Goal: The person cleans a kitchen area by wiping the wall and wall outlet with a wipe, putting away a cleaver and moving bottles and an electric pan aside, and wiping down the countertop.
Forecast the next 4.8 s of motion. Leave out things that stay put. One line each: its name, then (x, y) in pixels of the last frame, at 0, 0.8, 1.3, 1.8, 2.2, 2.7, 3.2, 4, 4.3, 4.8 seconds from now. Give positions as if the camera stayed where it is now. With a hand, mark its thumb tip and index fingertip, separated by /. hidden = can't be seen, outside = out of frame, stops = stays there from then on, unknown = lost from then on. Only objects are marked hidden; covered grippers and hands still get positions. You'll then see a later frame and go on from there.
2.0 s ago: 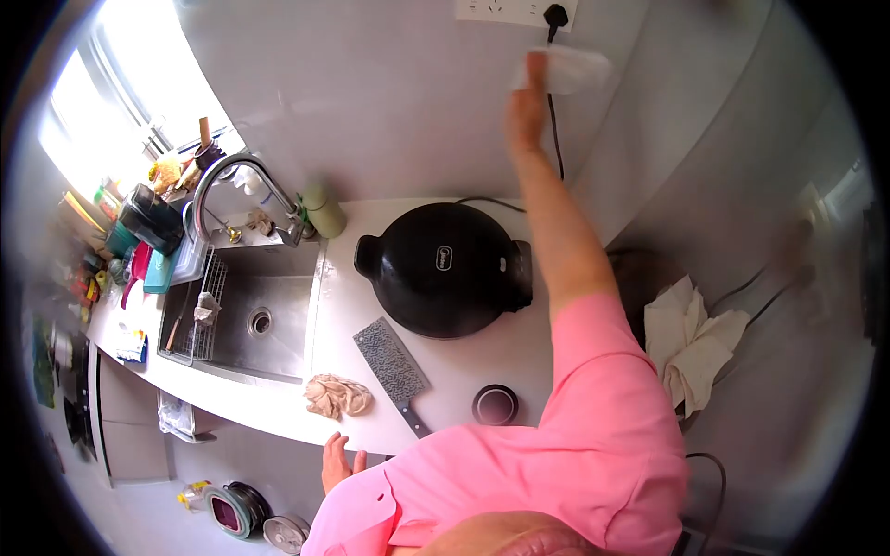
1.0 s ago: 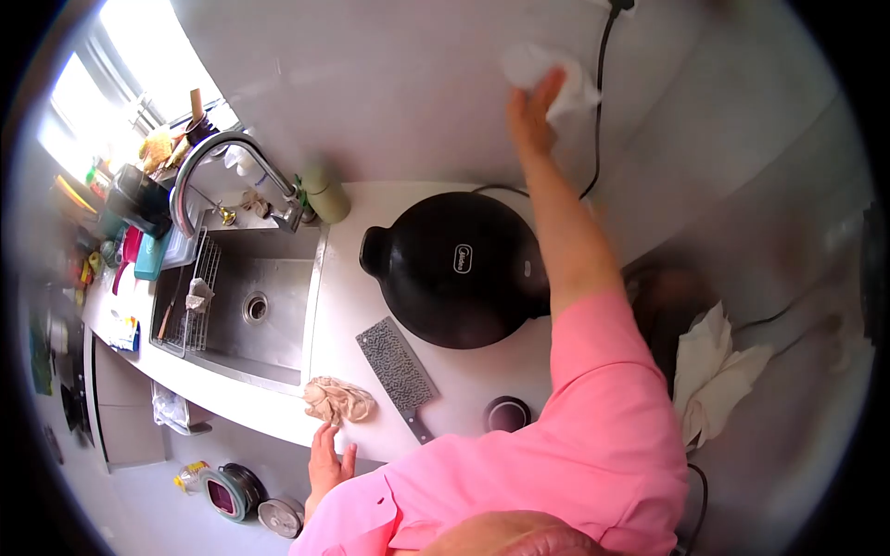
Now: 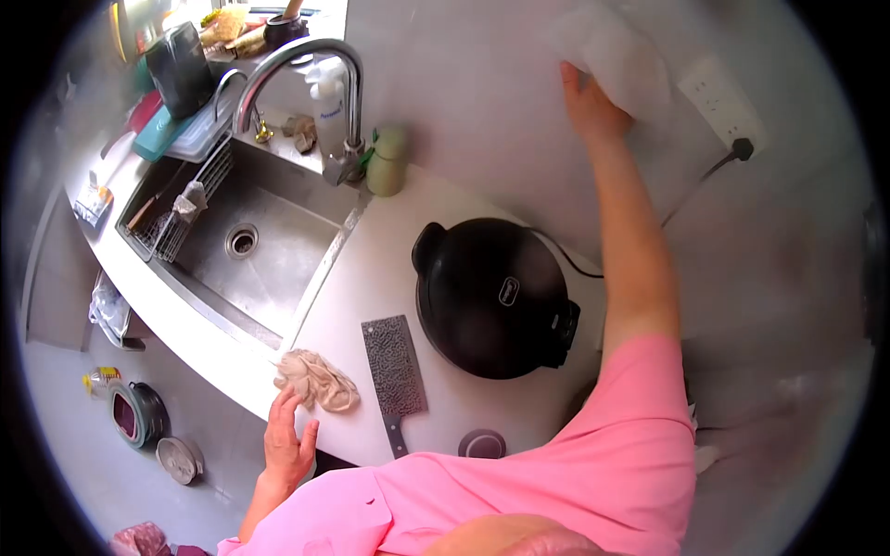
white wipe: (619, 58) (469, 110) (425, 48) (435, 82) hidden hidden hidden (351, 116) (331, 124) (376, 114)
white spray bottle: (328, 100) (328, 100) (328, 100) (328, 100) (328, 100) (328, 100) (327, 92) (227, 127) (227, 149) (254, 142)
left hand: (313, 427)/(298, 401) (294, 452)/(274, 430) (217, 378)/(205, 351) unknown
right hand: (565, 79)/(589, 64) (461, 154)/(459, 121) (420, 90)/(427, 65) (422, 99)/(433, 77) outside (401, 87)/(394, 82) (375, 91)/(364, 81) (369, 121)/(364, 119) (349, 130)/(343, 130) (405, 116)/(387, 115)

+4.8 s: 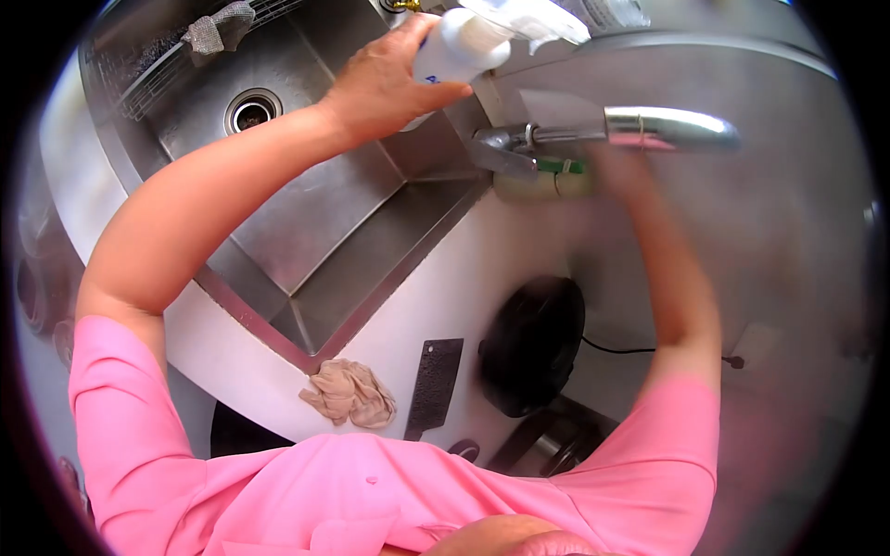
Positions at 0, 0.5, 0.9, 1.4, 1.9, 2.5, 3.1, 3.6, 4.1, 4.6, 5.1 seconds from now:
white wipe: (563, 111) (550, 79) (574, 91) (610, 64) (604, 205) (572, 156) (544, 146) (554, 211) (555, 186) (567, 166) (541, 148)
white spray bottle: (463, 46) (523, 36) (538, 57) (547, 59) (508, 83) stops
green bottle: (542, 181) (542, 181) (542, 181) (542, 181) (542, 181) (557, 212) (529, 244) (529, 244) (531, 243) (529, 243) (514, 235)
left hand: (462, 85)/(447, 30) (520, 70)/(497, 16) (525, 78)/(518, 30) (519, 68)/(507, 10) (540, 248)/(549, 196) (530, 231)/(546, 182) (499, 269)/(530, 217) (503, 265)/(534, 215) (504, 266)/(533, 217) (504, 267)/(533, 215) (495, 261)/(522, 210)
right hand: (591, 148)/(574, 126) (563, 111)/(544, 89) (577, 122)/(568, 108) (617, 106)/(617, 98) (604, 237)/(597, 217) (575, 191)/(569, 170) (527, 169)/(516, 144) (558, 236)/(545, 214) (579, 199)/(572, 175) (586, 176)/(577, 172) (545, 159)/(543, 151)

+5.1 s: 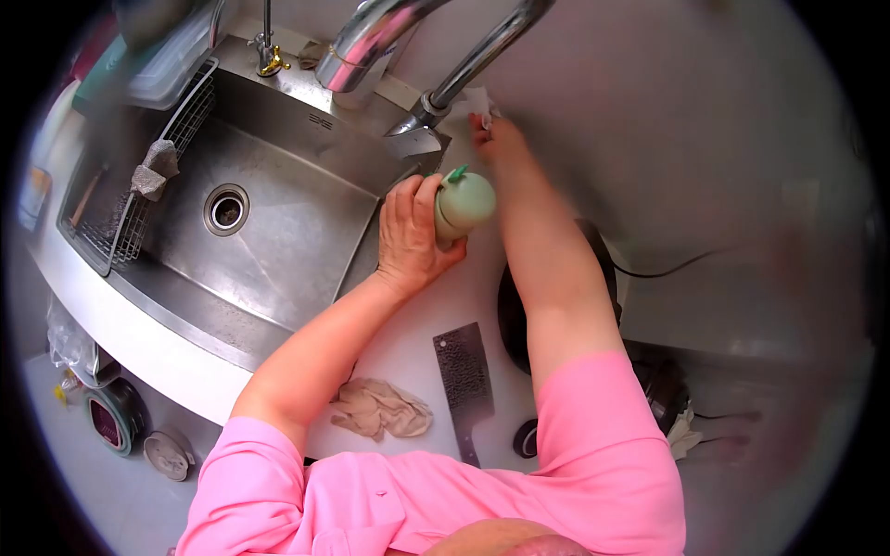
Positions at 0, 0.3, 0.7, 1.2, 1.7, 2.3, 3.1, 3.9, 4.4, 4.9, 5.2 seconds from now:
white wipe: (477, 106) (486, 92) (576, 63) (614, 118) (672, 213) (635, 208) (474, 465) (470, 476) (467, 483) (511, 485) hidden
green bottle: (462, 203) (460, 202) (462, 198) (485, 167) (481, 165) (474, 175) stops
black electric pan: (549, 299) (549, 299) (549, 299) (549, 299) (549, 299) (558, 299) (560, 328) (570, 398) stops
cleaver with hammered blade: (463, 378) (463, 378) (463, 378) (463, 378) (463, 378) (463, 378) (463, 378) (453, 346) (466, 320) stops
beige rag: (380, 409) (380, 409) (380, 409) (380, 409) (380, 409) (380, 409) (380, 409) (380, 409) (380, 409) (383, 392) (399, 369)
round black timer: (527, 438) (527, 438) (527, 438) (527, 438) (527, 438) (527, 438) (527, 438) (527, 438) (527, 438) (529, 444) (474, 456)
left hand: (456, 237)/(442, 177) (453, 237)/(439, 176) (458, 232)/(445, 172) (484, 201)/(475, 142) (488, 206)/(474, 149) (530, 263)/(509, 247) (519, 308)/(514, 281) (514, 474)/(509, 439) (440, 481)/(466, 465) (418, 428)/(433, 414) (383, 413)/(402, 389)
right hand: (486, 114)/(481, 107) (497, 105)/(492, 99) (612, 84)/(595, 71) (622, 117)/(630, 118) (674, 209)/(676, 210) (647, 210)/(644, 207) (462, 469)/(487, 460) (415, 439)/(435, 419) (492, 467)/(500, 455) (514, 461)/(551, 450) (462, 481)/(505, 450)

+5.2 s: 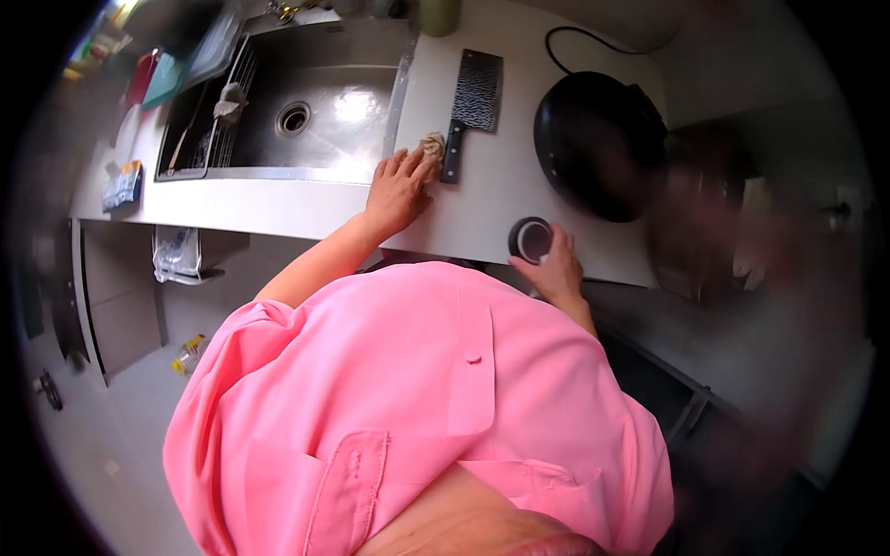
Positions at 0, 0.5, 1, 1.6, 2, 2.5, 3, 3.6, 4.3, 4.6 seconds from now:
white wipe: hidden hidden hidden (397, 198) (272, 233) (191, 264) (203, 238) (195, 231) stops
cleaver with hammered blade: (476, 97) (476, 97) (475, 98) (370, 105) (160, 214) (61, 248) hidden (81, 85) hidden hidden
beige rag: (430, 149) (285, 190) (266, 203) stops
round black timer: (530, 239) (404, 192) (402, 190) stops
left hand: (424, 191)/(433, 161) (280, 211)/(281, 197) (393, 183)/(397, 156) (331, 211)/(346, 207) (191, 280)/(206, 270) (80, 281)/(83, 283) unknown
right hand: (516, 260)/(556, 221) (398, 223)/(420, 167) (437, 167)/(466, 164) (367, 200)/(391, 193) (199, 298)/(199, 274) (168, 246)/(181, 240) (192, 209)/(201, 211) (195, 200)/(201, 208) stops

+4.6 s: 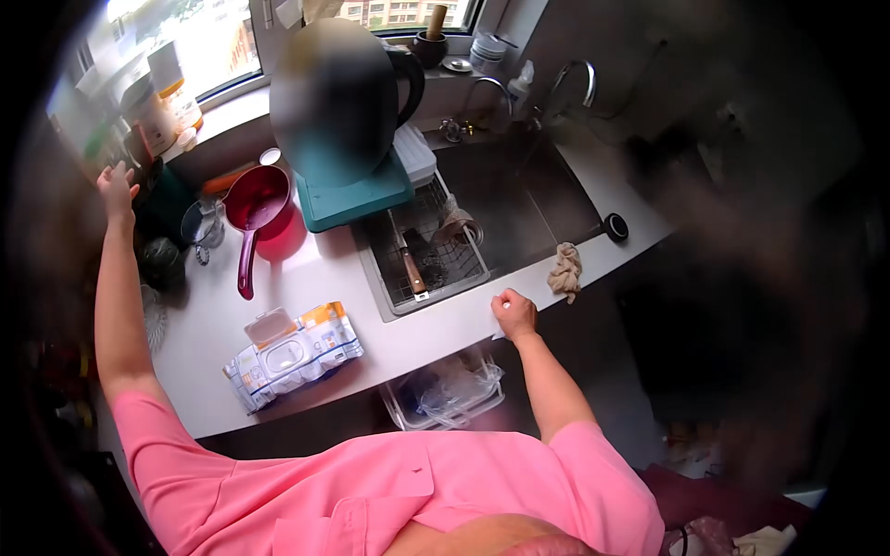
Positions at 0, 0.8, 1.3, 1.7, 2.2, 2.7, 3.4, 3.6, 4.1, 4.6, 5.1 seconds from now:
white wipe: (498, 334) (677, 310) (738, 324) (733, 262) (698, 200) (620, 90) (622, 24) (623, 42) (636, 54) (627, 79) (648, 58)
left hand: (123, 159)/(116, 164) (671, 316)/(659, 308) (725, 309)/(721, 306) (719, 254)/(715, 256) (702, 202)/(695, 203) (625, 94)/(616, 91) (617, 38)/(625, 34) (622, 53)/(626, 47) (636, 65)/(637, 53) (622, 79)/(625, 70) (641, 67)/(641, 62)
right hand: (495, 298)/(501, 303) (692, 297)/(688, 284) (746, 299)/(749, 305) (736, 245)/(738, 247) (705, 194)/(698, 179) (682, 202)/(679, 196) (668, 206)/(666, 204) stops

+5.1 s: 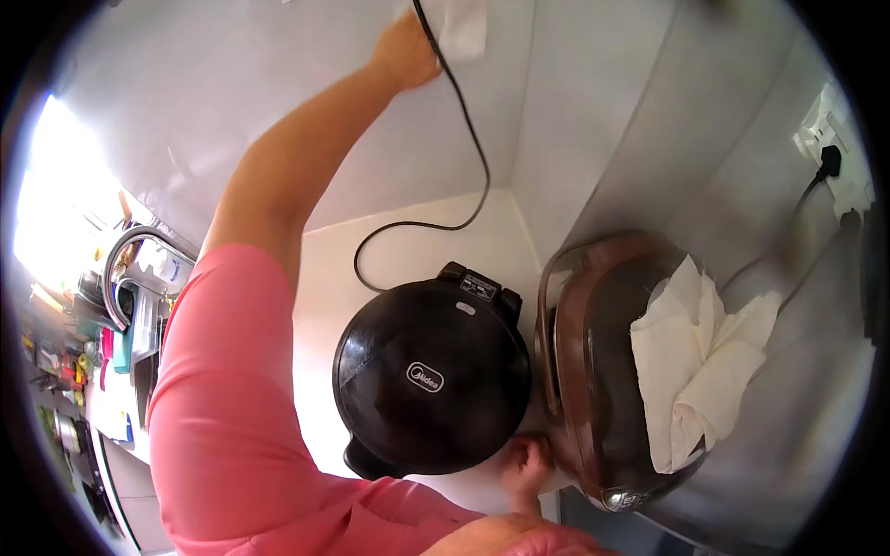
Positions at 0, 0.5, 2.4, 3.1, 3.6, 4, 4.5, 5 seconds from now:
white wipe: (456, 25) (505, 49) hidden (367, 186) (496, 150) (370, 155) (452, 124) (341, 178)
left hand: (433, 65)/(437, 49) (482, 70)/(472, 64) (264, 218)/(266, 206) (340, 199)/(349, 184) (466, 150)/(492, 133) (343, 161)/(371, 143) (423, 115)/(454, 91) (312, 182)/(345, 163)
right hand: (519, 448)/(516, 443) (521, 450)/(517, 444) (414, 467)/(419, 486) (433, 469)/(424, 468) (432, 470)/(430, 468) (435, 459)/(418, 467) (431, 462)/(426, 455) (430, 462)/(423, 456)

